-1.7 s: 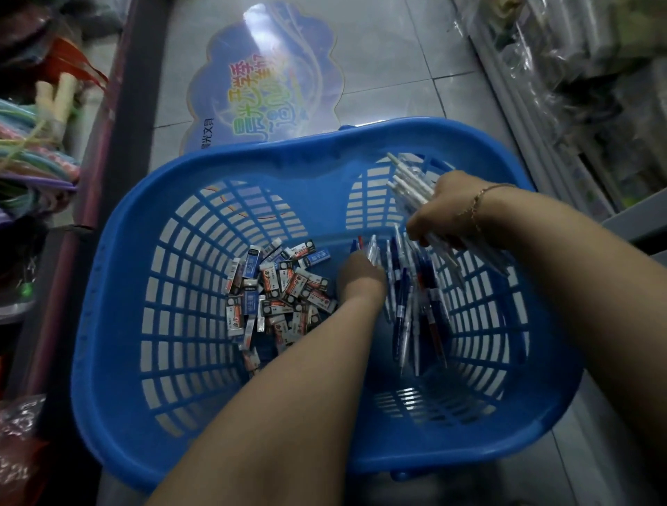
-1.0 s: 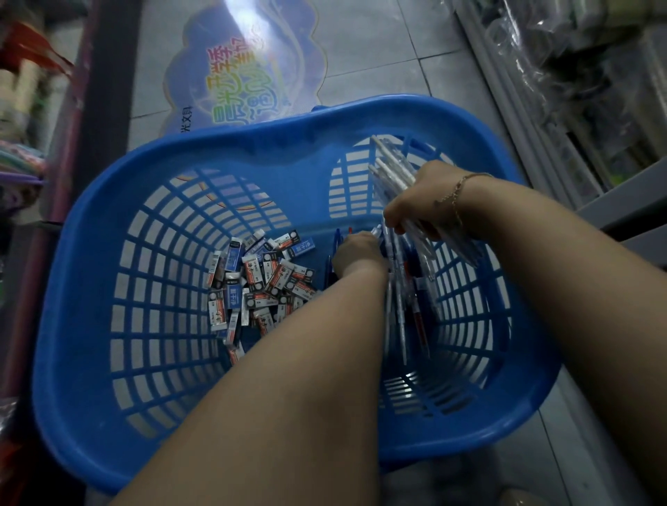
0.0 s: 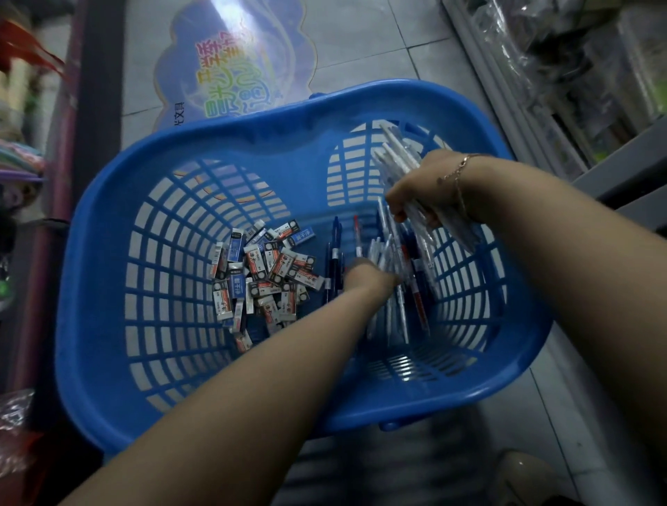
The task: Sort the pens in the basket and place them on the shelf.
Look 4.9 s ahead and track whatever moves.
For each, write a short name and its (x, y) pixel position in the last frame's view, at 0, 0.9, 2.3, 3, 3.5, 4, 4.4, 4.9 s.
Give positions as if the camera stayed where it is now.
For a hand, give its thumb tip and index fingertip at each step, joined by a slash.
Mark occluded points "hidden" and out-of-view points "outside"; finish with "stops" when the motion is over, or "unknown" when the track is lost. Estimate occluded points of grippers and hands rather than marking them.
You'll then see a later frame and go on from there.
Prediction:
bunch of white pens: (422, 188) (412, 202) hidden hidden hidden hidden hidden hidden
bunch of white pens: (384, 282) (319, 278) hidden hidden hidden hidden hidden hidden
left hand: (403, 277)/(376, 276) (349, 270)/(340, 277) unknown
right hand: (395, 215)/(404, 213) (382, 227)/(390, 224) unknown

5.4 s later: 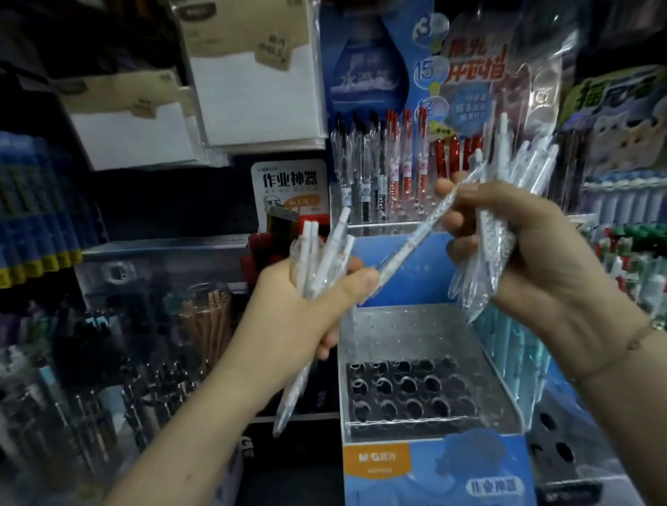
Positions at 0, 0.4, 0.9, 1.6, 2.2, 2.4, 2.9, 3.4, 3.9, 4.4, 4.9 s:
bunch of white pens: (500, 214) (525, 211) (438, 246) (409, 239) (443, 268) (412, 290) (458, 246) (443, 239) (424, 255) (459, 227) (417, 244)
bunch of white pens: (313, 303) (289, 321) (324, 224) (321, 224) (303, 294) (302, 293) (266, 256) (300, 229) (290, 234) (307, 215) (335, 218)
white pen: (420, 235) (405, 255) (375, 276) (370, 277) (370, 277) (370, 277) (370, 277) (370, 277) (370, 277) (370, 277) hidden
white pen: hidden hidden hidden hidden hidden hidden (335, 266) (340, 264) (351, 287) (351, 287) hidden
white pen: hidden hidden hidden hidden hidden hidden hidden hidden hidden (380, 223) (372, 263)
left hand: (374, 275)/(363, 272) (345, 289)/(344, 285) (378, 233)/(371, 240) (348, 231)/(344, 224) (353, 243)/(354, 269) (370, 244)/(362, 273) (321, 231)/(312, 262) (342, 225)/(334, 248) (348, 227)/(335, 221) (366, 184)/(353, 208) (378, 227)/(346, 245)
right hand: (458, 196)/(452, 196) (466, 222)/(450, 217) (374, 277)/(385, 270) (368, 263)/(378, 259) (390, 253)/(396, 264) (357, 293)/(347, 296) (396, 232)/(421, 265) (384, 224)/(407, 252) (360, 259)/(385, 276) (397, 222)/(418, 248) (366, 271)/(382, 282)

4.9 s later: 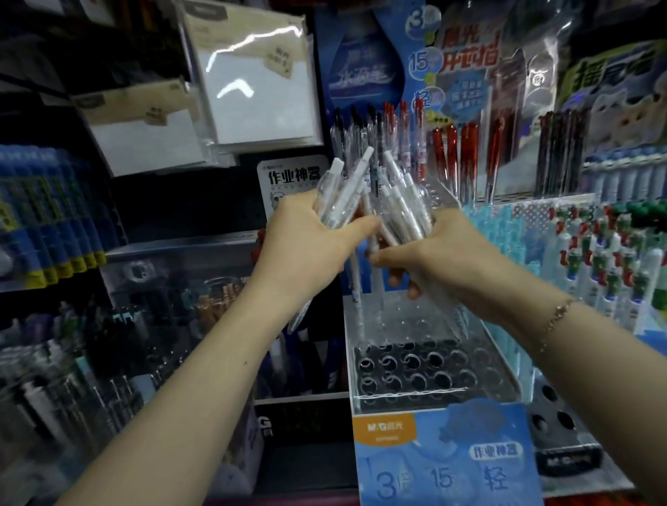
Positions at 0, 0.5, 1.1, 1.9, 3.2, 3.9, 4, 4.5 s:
bunch of white pens: (415, 230) (416, 268) (446, 241) (431, 167) (433, 217) (390, 238) (381, 244) (421, 261)
bunch of white pens: (336, 209) (327, 225) (339, 304) (327, 253) (309, 235) (316, 245) (314, 246) (319, 279)
left hand: (376, 215)/(347, 233) (369, 222)/(363, 217) (416, 289)/(417, 290) (370, 271)/(362, 281) (357, 246)/(346, 241) (360, 257)/(354, 248) (359, 257)/(349, 250) (382, 239)/(380, 260)
right hand: (367, 257)/(383, 267) (366, 289)/(391, 279) (362, 247)/(426, 287) (366, 194)/(379, 190) (384, 218)/(399, 228) (362, 280)/(381, 247) (357, 287)/(374, 257) (346, 282)/(373, 282)

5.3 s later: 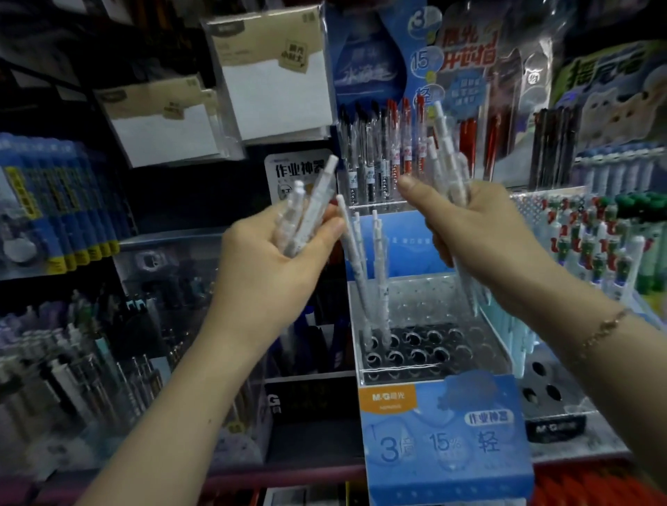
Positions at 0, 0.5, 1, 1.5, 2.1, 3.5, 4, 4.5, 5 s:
bunch of white pens: (454, 198) (429, 219) (400, 250) (406, 254) (415, 239) (447, 258) (411, 282) (407, 288) hidden
bunch of white pens: (302, 217) (332, 255) (345, 235) (375, 209) (371, 220) (304, 244) (328, 257) (340, 259) (301, 273)
white pen: (353, 256) (364, 296) (366, 317) (366, 317) (366, 317) hidden hidden hidden hidden
white pen: hidden hidden hidden hidden hidden (352, 274) (360, 303) (367, 322) (366, 317)
white pen: hidden hidden hidden hidden hidden (462, 248) (419, 277) (409, 287) (431, 272)
left hand: (340, 220)/(343, 211) (358, 259)/(353, 267) (374, 253)/(372, 249) (404, 226)/(399, 221) (394, 239)/(392, 240) (359, 250)/(348, 257) (370, 283)/(356, 288) (378, 293)/(362, 297) (340, 276)/(334, 297)
right hand: (400, 174)/(431, 214) (380, 205)/(412, 236) (361, 256)/(410, 269) (364, 296)/(376, 259) (386, 286)/(397, 273) (417, 266)/(422, 276) (385, 299)/(397, 302) (381, 302)/(391, 298) (412, 289)/(417, 291)

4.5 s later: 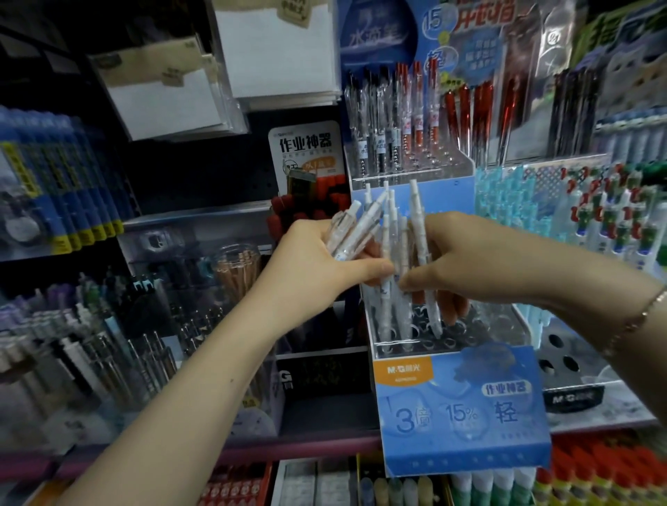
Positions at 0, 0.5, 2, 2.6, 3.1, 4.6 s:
bunch of white pens: (352, 230) (313, 244) (318, 286) (249, 274) (317, 256) (372, 288)
white pen: (424, 259) (448, 242) (414, 290) hidden hidden hidden
white pen: hidden hidden hidden (357, 251) (413, 291) hidden
left hand: (392, 264)/(376, 269) (353, 247)/(347, 269) (332, 215)/(356, 245) (275, 217)/(299, 233) (361, 252)/(368, 263) (417, 311)/(367, 322)
right hand: (395, 274)/(405, 270) (428, 259)/(433, 261) (381, 328)/(434, 351) (364, 327)/(395, 341) (412, 179)/(413, 188) (395, 255)/(365, 235)

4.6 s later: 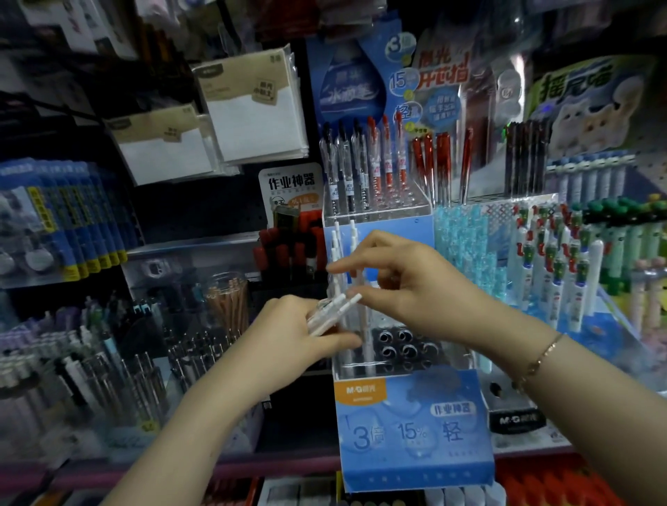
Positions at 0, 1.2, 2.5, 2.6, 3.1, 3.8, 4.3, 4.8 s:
bunch of white pens: (329, 315) (372, 283) hidden hidden hidden hidden hidden hidden
white pen: hidden (395, 292) (381, 241) (381, 245) (389, 259) (371, 259) stops
white pen: hidden hidden (309, 182) (314, 184) (341, 175) (372, 205) (386, 245) (378, 283)
left hand: (368, 336)/(324, 346) (388, 228)/(410, 256) (296, 169)/(302, 166) (302, 169)/(306, 168) (332, 151)/(332, 146) (374, 178)/(366, 177) (370, 217)/(377, 215) (374, 211)/(387, 212)
right hand: (348, 287)/(322, 270) (373, 324)/(385, 322) (381, 272)/(385, 273) (377, 277)/(387, 276) (378, 260)/(389, 255) (381, 262)/(380, 260) (374, 283)/(388, 284) (366, 273)/(382, 281)

